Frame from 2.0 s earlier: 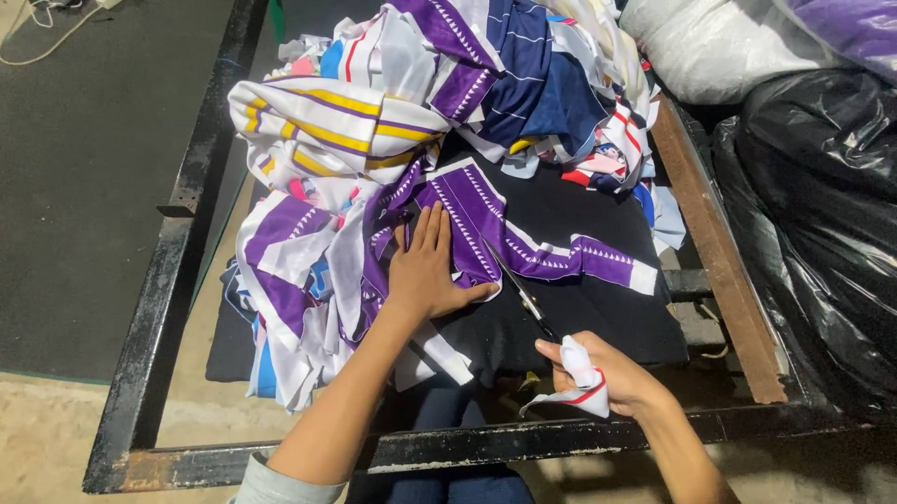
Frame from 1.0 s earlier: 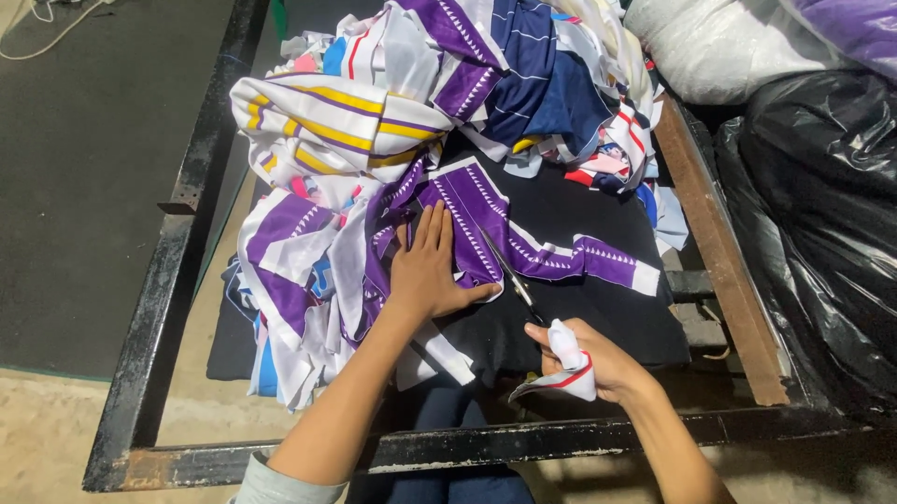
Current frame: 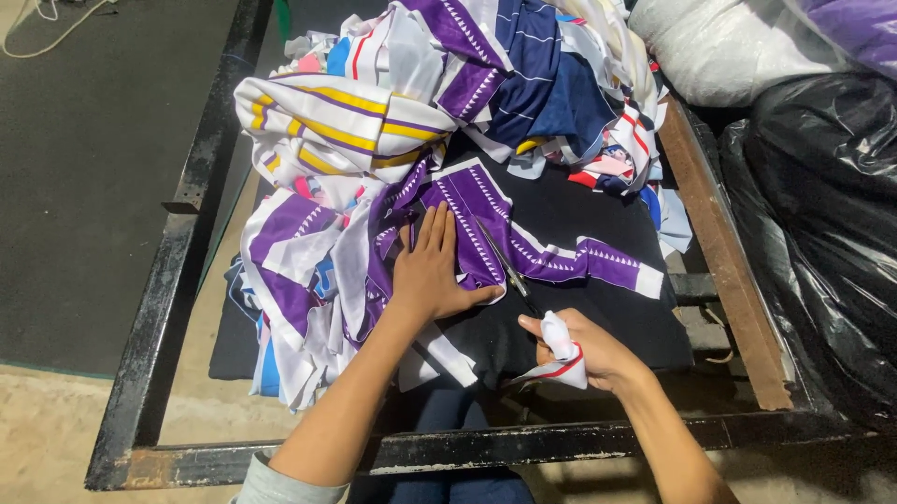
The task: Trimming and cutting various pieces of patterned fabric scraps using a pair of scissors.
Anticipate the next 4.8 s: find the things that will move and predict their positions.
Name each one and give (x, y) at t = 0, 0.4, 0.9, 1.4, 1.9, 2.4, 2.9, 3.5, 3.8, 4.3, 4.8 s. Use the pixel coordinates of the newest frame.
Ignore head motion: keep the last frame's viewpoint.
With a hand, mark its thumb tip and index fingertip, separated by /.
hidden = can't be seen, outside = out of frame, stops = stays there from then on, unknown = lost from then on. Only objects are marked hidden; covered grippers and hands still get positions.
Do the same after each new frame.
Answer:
black scissors with a white and red cloth strip tied on the handle: (517, 281) (516, 277) (512, 270) (507, 263) (504, 257) (501, 251) (497, 242) (494, 234) (489, 230) stops
right hand: (521, 323)/(558, 361) (519, 316)/(555, 348) (517, 309)/(552, 338) (511, 303)/(542, 329) (512, 288)/(541, 312) (509, 284)/(534, 304) (503, 269)/(529, 291) (498, 263)/(526, 284) (493, 257)/(521, 276) (489, 247)/(516, 267) (489, 248)/(514, 270)

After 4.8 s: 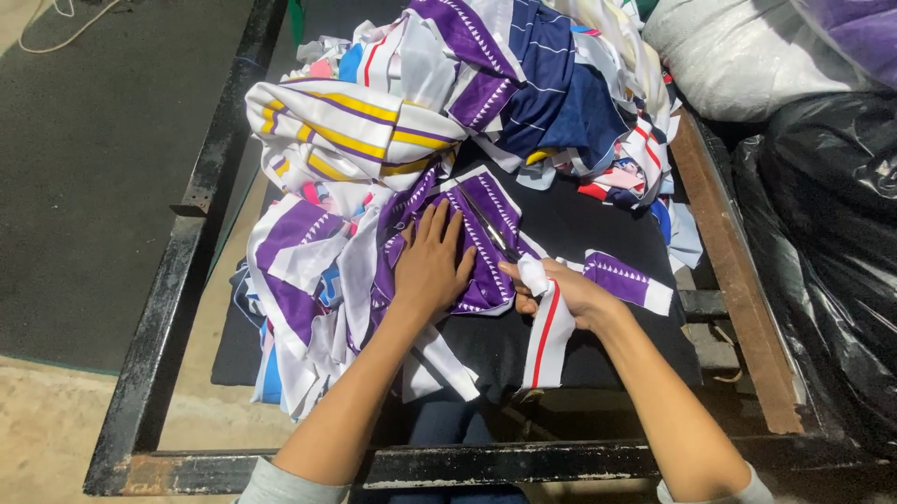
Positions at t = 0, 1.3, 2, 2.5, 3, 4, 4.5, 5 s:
black scissors with a white and red cloth strip tied on the handle: (496, 238) (651, 342) (674, 231) (636, 183) (611, 181) (621, 190) (593, 206) (611, 214)
purple fabric scrap with white triangle pattern: (455, 245) (439, 262) (385, 290) (397, 294) stops
narrow purple patterned strip with white ends: hidden (572, 274) (452, 214) (473, 208) stops
wide purple and white patterned fabric scrap: (478, 66) (478, 66) (478, 66) (478, 66) (488, 51) (356, 241) (373, 233) (373, 233)
left hand: (472, 250)/(458, 215) (580, 328)/(577, 276) (453, 312)/(435, 263) (469, 218)/(464, 160) (520, 90)/(456, 29) (411, 209)/(401, 128) (598, 260)/(562, 224) (583, 241)/(560, 251)
right hand: (498, 262)/(522, 284) (606, 390)/(617, 431) (628, 252)/(618, 299) (583, 212)/(584, 244) (571, 222)/(569, 241) (571, 218)/(572, 248) (561, 247)/(549, 260) (567, 250)/(587, 272)

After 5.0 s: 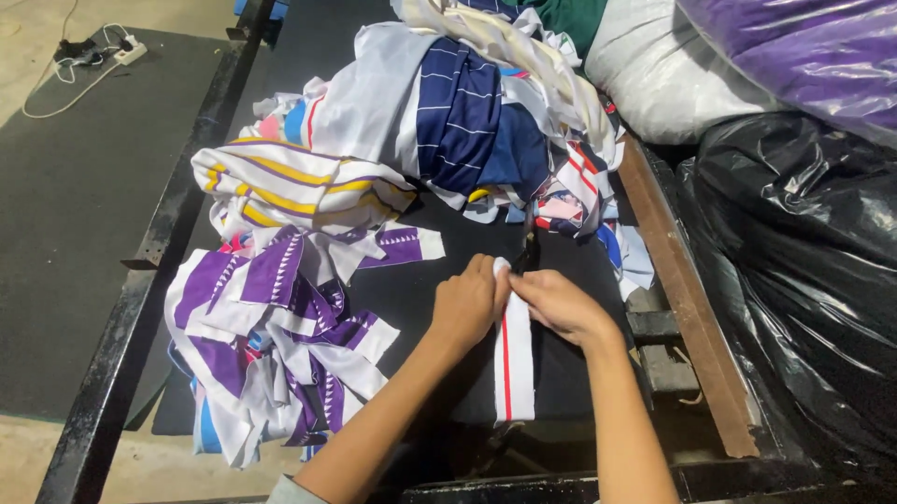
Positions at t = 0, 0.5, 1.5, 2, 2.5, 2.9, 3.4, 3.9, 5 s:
white fabric with yellow and purple stripes: (300, 190) (300, 190) (387, 246) (485, 246) (429, 259) (472, 256) (472, 261) (460, 258) (442, 276)
left hand: (508, 269)/(493, 279) (513, 313)/(499, 313) (505, 299)/(526, 259) (418, 283)/(421, 234) (412, 275)/(414, 267) (419, 289)/(385, 215) (403, 285)/(422, 240) (408, 265)/(417, 266) (355, 276)/(367, 227)
right hand: (497, 278)/(518, 297) (505, 255)/(510, 266) (458, 272)/(482, 226) (485, 272)/(514, 216) (448, 352)/(440, 289) (580, 243)/(576, 240) (508, 252)/(527, 240) (423, 315)/(433, 311) (522, 247)/(538, 245)

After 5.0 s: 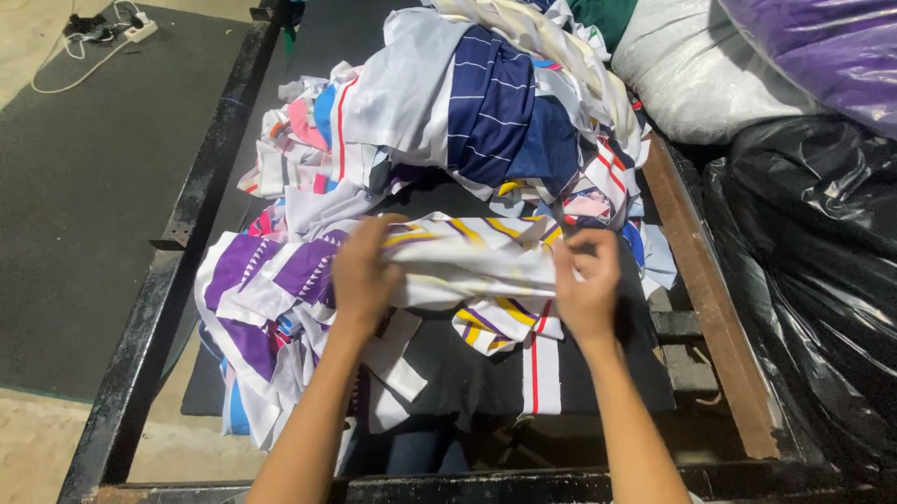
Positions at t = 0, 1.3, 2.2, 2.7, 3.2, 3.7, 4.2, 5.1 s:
white fabric with yellow and purple stripes: (476, 269) (481, 191) (406, 283) (430, 308) outside (439, 191) (440, 204) (447, 233)
left hand: (385, 267)/(401, 218) (235, 195)/(263, 152) (272, 381)/(281, 305) (184, 311)/(194, 318) unknown
right hand: (557, 243)/(572, 241) (647, 154)/(663, 118) (585, 247)/(577, 223) (624, 315)/(613, 306) (827, 58)/(827, 71) (651, 316)/(631, 291) (652, 344)/(653, 330) (516, 396)/(538, 332)

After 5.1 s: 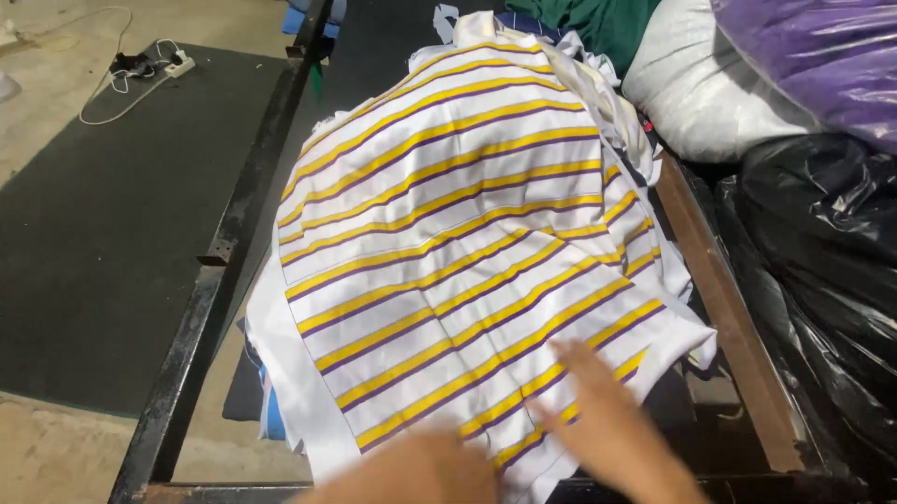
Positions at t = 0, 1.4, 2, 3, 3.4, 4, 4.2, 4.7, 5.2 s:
black scissors with a white and red cloth strip tied on the handle: (584, 263) (584, 263) (584, 263) (584, 263) (584, 263) (591, 291) (582, 289) (578, 302) (564, 319)
white fabric with yellow and purple stripes: (469, 252) (537, 272) (533, 195) (523, 176) (532, 162) (567, 175) stops
left hand: outside/(461, 501) (395, 203)/(406, 223) outside (540, 369)/(532, 320) (514, 322)/(504, 271) (483, 315)/(498, 289) (477, 320)/(492, 302) (543, 353)/(540, 302) (516, 355)/(521, 352)
right hand: (536, 408)/(556, 346) (721, 240)/(722, 226) (740, 79)/(754, 35) (687, 283)/(699, 265) (645, 271)/(642, 276) (568, 306)/(589, 306) (569, 301)/(587, 318) (568, 321)/(579, 333) (563, 316)/(571, 343)

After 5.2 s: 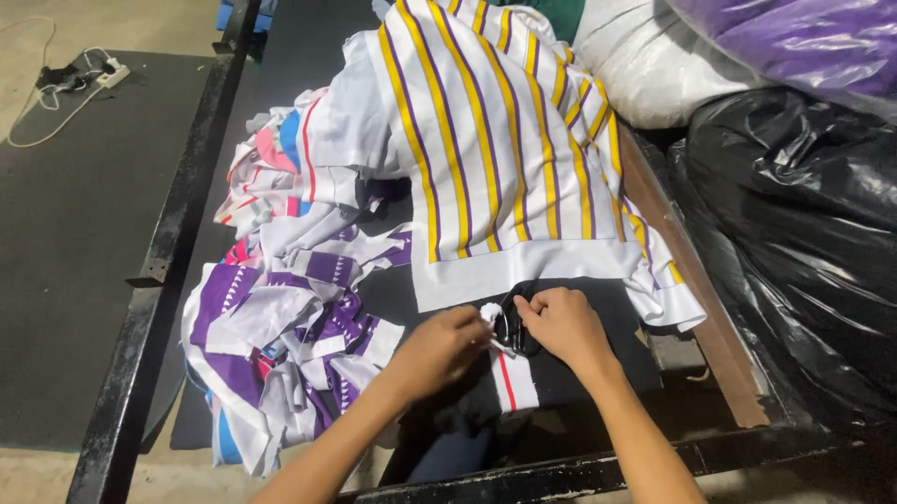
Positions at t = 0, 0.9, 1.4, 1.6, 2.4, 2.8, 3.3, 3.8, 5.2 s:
black scissors with a white and red cloth strip tied on the handle: (512, 311) (500, 310) (514, 307) (526, 321) (493, 372) (485, 360) (484, 357) (484, 355) (482, 349)
left hand: (478, 349)/(482, 345) (504, 377)/(519, 365) (521, 432)/(540, 411) (463, 320)/(462, 286) (443, 303)/(450, 297) (441, 302)/(450, 293) (439, 302)/(448, 296) (439, 302)/(447, 298) (449, 297)/(428, 250)
right hand: (522, 303)/(533, 330) (508, 334)/(503, 342) (533, 336)/(516, 350) (557, 346)/(533, 372) (499, 409)/(503, 446) (479, 398)/(493, 433) (480, 394)/(493, 431) (479, 393)/(493, 429) (475, 386)/(487, 422)

